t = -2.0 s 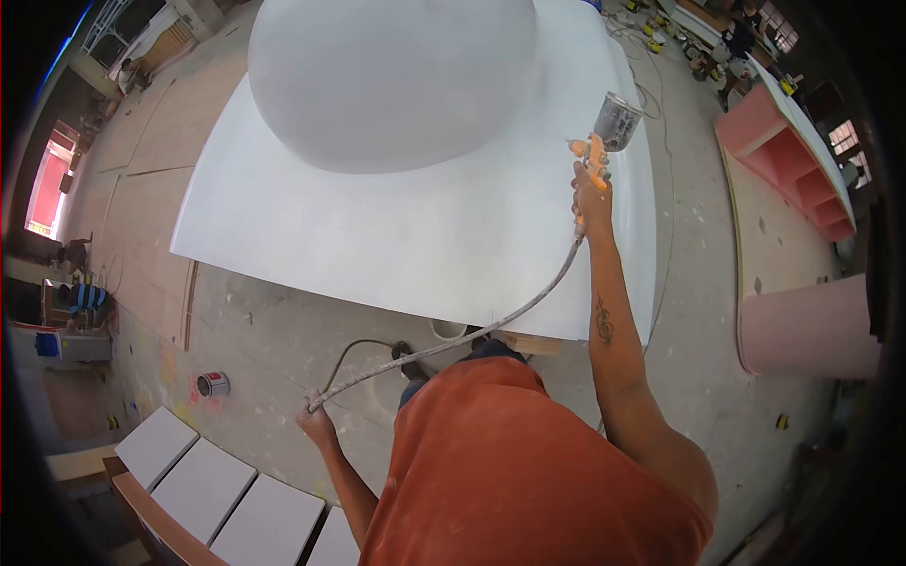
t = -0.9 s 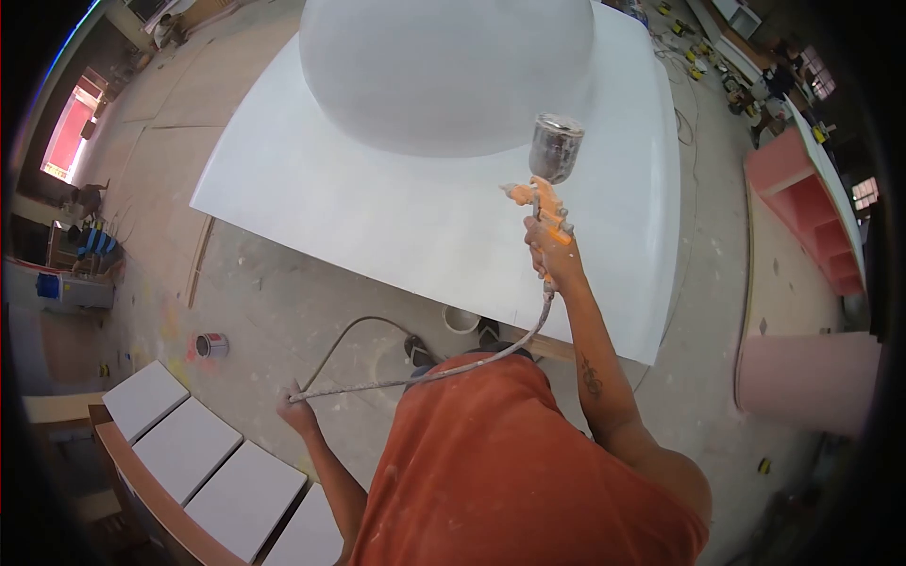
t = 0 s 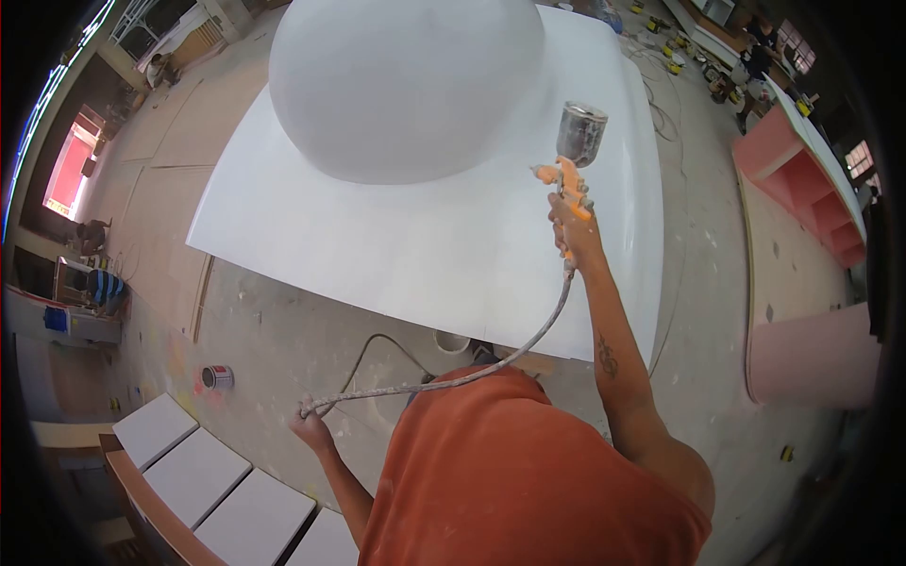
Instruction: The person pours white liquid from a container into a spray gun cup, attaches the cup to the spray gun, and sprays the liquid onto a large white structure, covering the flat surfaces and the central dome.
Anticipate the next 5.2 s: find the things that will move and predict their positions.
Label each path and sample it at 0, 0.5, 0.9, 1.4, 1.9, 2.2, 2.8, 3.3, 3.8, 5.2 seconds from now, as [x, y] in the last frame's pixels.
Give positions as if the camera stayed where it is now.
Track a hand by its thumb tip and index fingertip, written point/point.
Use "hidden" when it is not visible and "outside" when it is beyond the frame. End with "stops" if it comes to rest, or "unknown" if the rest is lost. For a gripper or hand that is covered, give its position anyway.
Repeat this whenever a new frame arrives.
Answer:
orange spray gun with metal cup: [568, 174] [499, 216] [618, 140] [577, 149] [512, 189] [606, 134] [542, 156] [528, 167] [627, 87] [613, 77]
paint-spattered air hose: [450, 383] [423, 408] [486, 347] [473, 373] [442, 413] [486, 352] [467, 386] [458, 394] [511, 325] [520, 334]
left hand: [306, 397]/[312, 416] [286, 404]/[296, 421] [339, 391]/[340, 415] [328, 406]/[338, 412] [296, 417]/[305, 432] [335, 395]/[341, 412] [335, 416]/[339, 414] [323, 414]/[332, 425] [376, 395]/[375, 416] [390, 397]/[389, 419]
right hand: [553, 195]/[558, 210] [480, 249]/[492, 265] [598, 158]/[600, 176] [563, 173]/[568, 188] [501, 223]/[512, 236] [589, 157]/[594, 174] [528, 185]/[538, 203] [516, 203]/[525, 217] [609, 107]/[613, 124] [602, 96]/[609, 112]

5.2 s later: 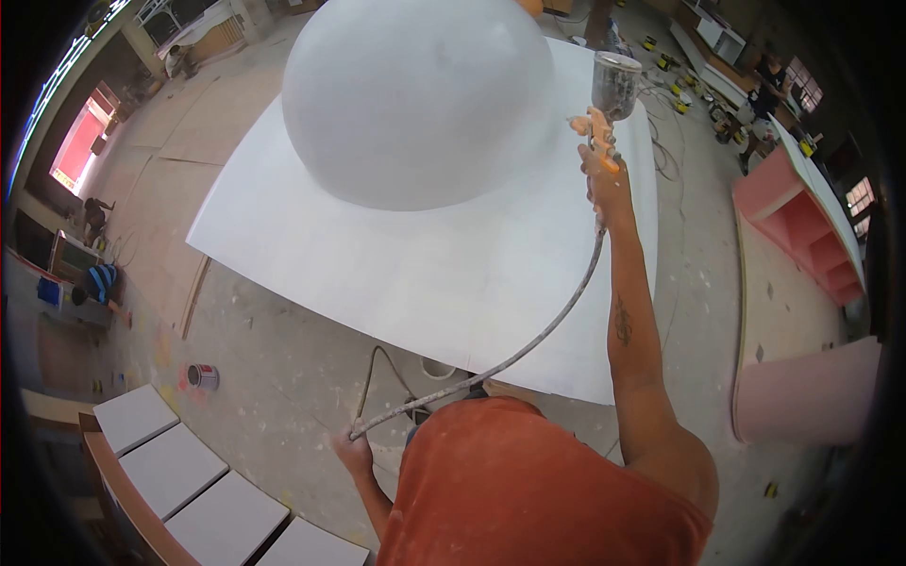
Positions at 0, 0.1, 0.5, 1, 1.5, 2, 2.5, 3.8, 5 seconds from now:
orange spray gun with metal cup: [599, 127] [567, 146] [464, 187] [606, 118] [475, 160] [527, 135] [592, 88] [544, 55] [493, 12]
paint-spattered air hose: [488, 374] [478, 395] [439, 433] [488, 364] [454, 413] [464, 394] [489, 356] [482, 354] [504, 341]
left hand: [358, 421]/[355, 441] [343, 427]/[342, 446] [306, 437]/[311, 455] [352, 415]/[349, 435] [333, 429]/[332, 446] [330, 422]/[331, 441] [355, 408]/[351, 423] [349, 404]/[345, 423] [380, 399]/[376, 415]
right hand: [585, 148]/[592, 164] [553, 174]/[561, 190] [457, 227]/[472, 244] [587, 143]/[590, 160] [466, 196]/[481, 212] [510, 170]/[521, 191] [575, 111]/[583, 129] [535, 78]/[546, 96] [488, 34]/[505, 46]

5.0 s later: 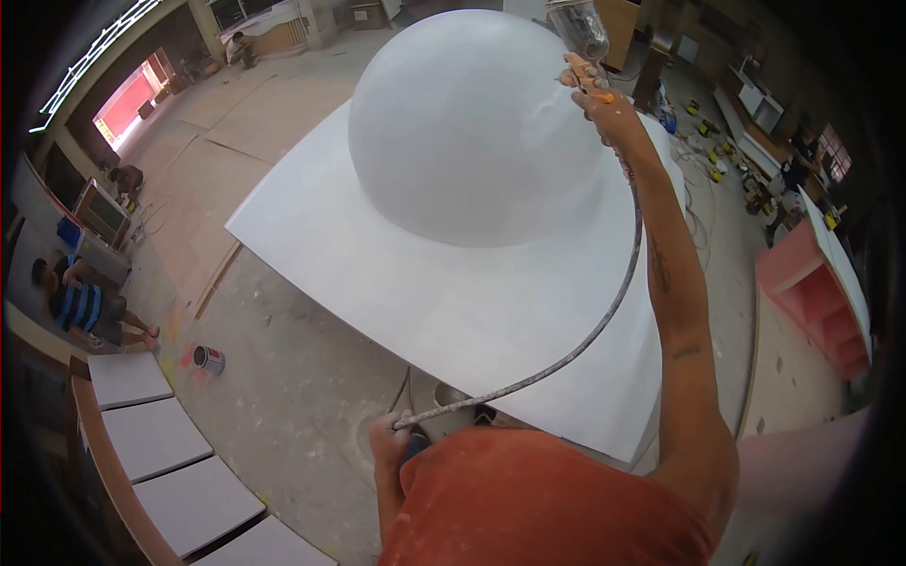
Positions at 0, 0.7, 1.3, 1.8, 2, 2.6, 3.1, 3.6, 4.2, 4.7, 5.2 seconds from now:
orange spray gun with metal cup: [583, 72] [580, 62] [505, 31] [528, 28] [547, 23] outside outside outside outside outside outside
paint-spattered air hose: [538, 376] [475, 359] [492, 364] [494, 328] [486, 318] [498, 340] [477, 287] [479, 298] [468, 265] [471, 272] [476, 260]
left hand: [408, 414]/[400, 429] [340, 397]/[333, 414] [347, 387]/[338, 405] [348, 380]/[338, 397] [358, 383]/[347, 397] [350, 374]/[342, 393] [355, 390]/[346, 402] [363, 385]/[354, 403] stops
right hand: [577, 91]/[589, 105] [561, 74]/[568, 85] [503, 56]/[519, 70] [522, 50]/[535, 61] [535, 43]/[547, 53] [460, 15]/[472, 24] [501, 16]/[514, 23] [438, 0]/[446, 6] outside/[488, 1] outside outside/[502, 4]

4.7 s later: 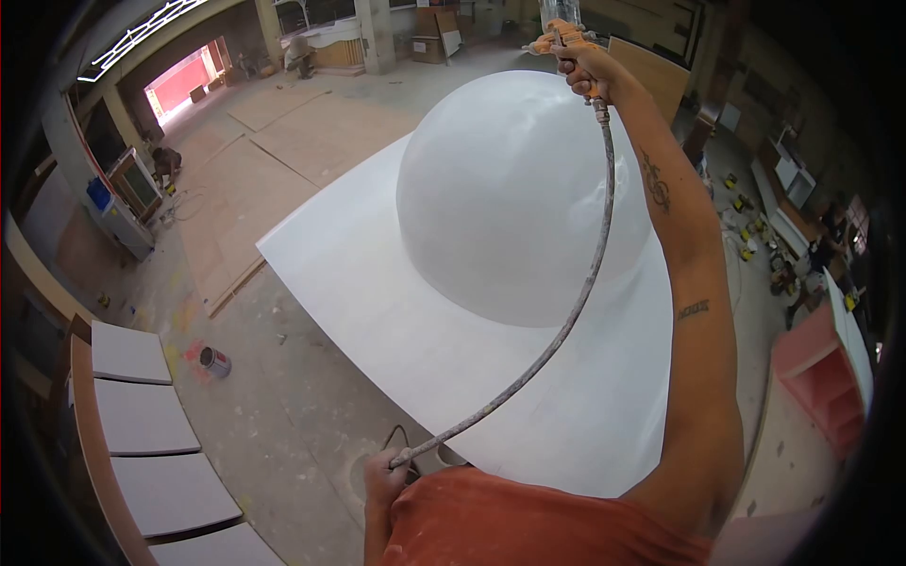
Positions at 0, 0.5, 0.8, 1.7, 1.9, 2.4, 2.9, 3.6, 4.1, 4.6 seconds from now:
orange spray gun with metal cup: [563, 35] [625, 66] [639, 89] [678, 129] [665, 147] [647, 176] [679, 179] [639, 236] [661, 226] [589, 292]
paint-spattered air hose: [541, 361] [549, 350] [552, 429] [548, 419] [549, 453] [510, 488] [519, 450] [501, 491] [496, 462] [476, 511]
left hand: [408, 454]/[396, 469] [406, 459]/[396, 469] [401, 461]/[382, 472] [399, 466]/[385, 474] [393, 465]/[379, 476] [359, 463]/[343, 475] [375, 468]/[360, 477] [341, 460]/[329, 472] [361, 469]/[346, 477] [336, 466]/[324, 478]
right hand: [555, 47]/[557, 51] [611, 76]/[616, 81] [627, 109]/[632, 119] [664, 144]/[670, 157] [654, 170]/[661, 185] [635, 200]/[643, 226] [664, 200]/[674, 205] [619, 267]/[629, 295] [646, 247]/[658, 252] [565, 327]/[576, 351]

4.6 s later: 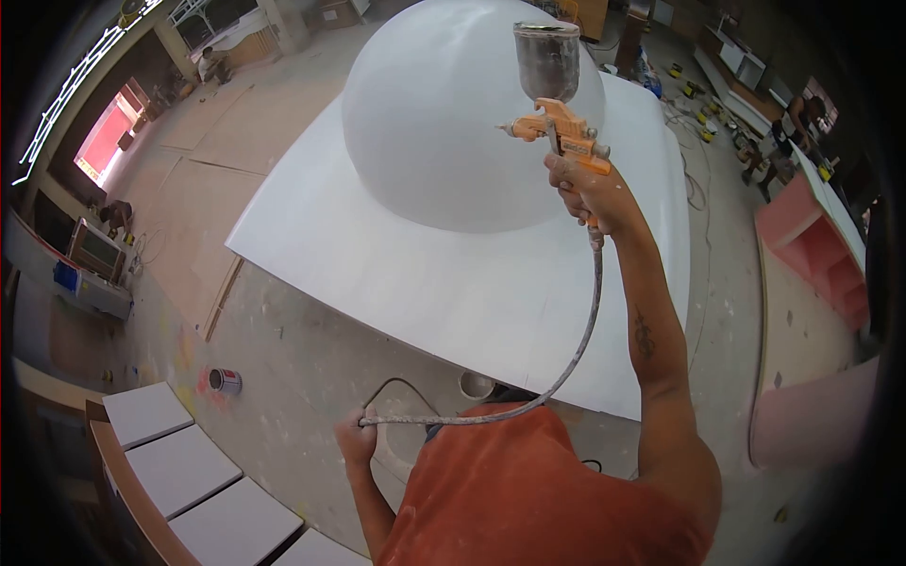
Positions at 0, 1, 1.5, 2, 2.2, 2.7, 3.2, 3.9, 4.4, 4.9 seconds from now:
orange spray gun with metal cup: [558, 122] [601, 140] [589, 156] [632, 133] [625, 154] [578, 194] [657, 158] [574, 218] [654, 178] [589, 237]
paint-spattered air hose: [524, 408] [513, 391] [515, 413] [515, 368] [523, 384] [503, 425] [534, 364] [489, 432] [534, 371] [497, 429]
left hand: [370, 408]/[363, 426] [374, 399]/[362, 417] [362, 398]/[351, 419] [377, 401]/[365, 419] [381, 398]/[368, 417] [357, 405]/[349, 427] [389, 393]/[378, 413] [354, 405]/[348, 428] [394, 389]/[387, 409] [367, 396]/[363, 420]
right hand: [548, 159]/[566, 181] [592, 165]/[598, 179] [578, 188]/[587, 207] [617, 157]/[622, 162] [614, 180]/[617, 184] [565, 229]/[574, 247] [640, 177]/[640, 191] [562, 251]/[571, 268] [639, 200]/[639, 205] [581, 263]/[585, 277]

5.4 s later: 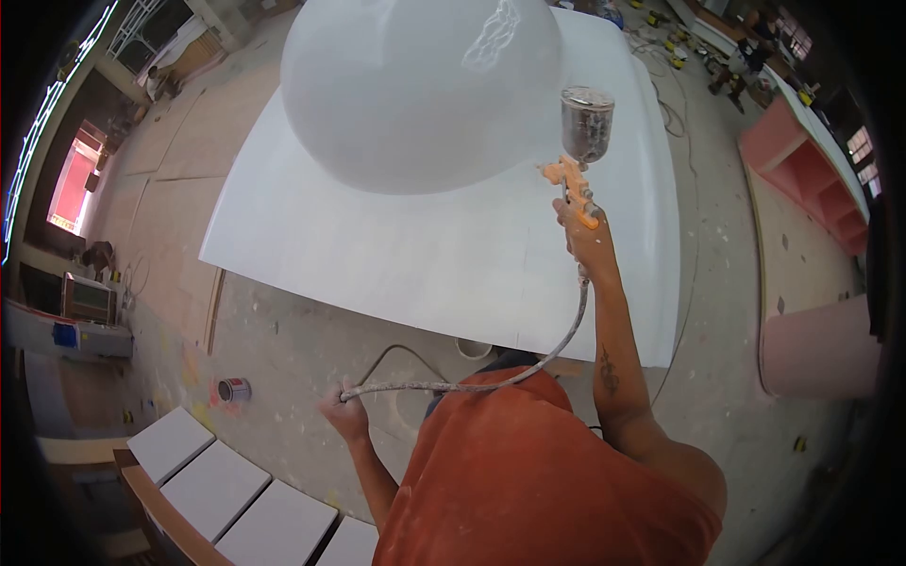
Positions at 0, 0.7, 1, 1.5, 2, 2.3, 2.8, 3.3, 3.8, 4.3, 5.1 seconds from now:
orange spray gun with metal cup: [571, 174] [545, 179] [516, 199] [620, 140] [529, 209] [548, 213] [627, 158] [513, 218] [558, 201] [641, 143] [437, 247]
paint-spattered air hose: [488, 388] [469, 393] [451, 408] [490, 335] [447, 413] [450, 409] [489, 338] [430, 427] [441, 390] [498, 327] [402, 430]
left hand: [345, 379]/[343, 403] [332, 378]/[339, 398] [315, 389]/[323, 410] [346, 375]/[354, 396] [312, 397]/[320, 409] [311, 393]/[318, 404] [344, 379]/[351, 393] [299, 425]/[304, 434] [314, 406]/[319, 418] [359, 375]/[362, 387] [288, 423]/[294, 434]
right hand: [557, 201]/[564, 217] [534, 208]/[538, 222] [502, 231]/[511, 247] [602, 157]/[604, 172] [517, 239]/[526, 254] [531, 239]/[540, 255] [605, 175]/[607, 188] [499, 242]/[506, 253] [537, 224]/[541, 235] [622, 156]/[617, 169] [431, 273]/[437, 285]

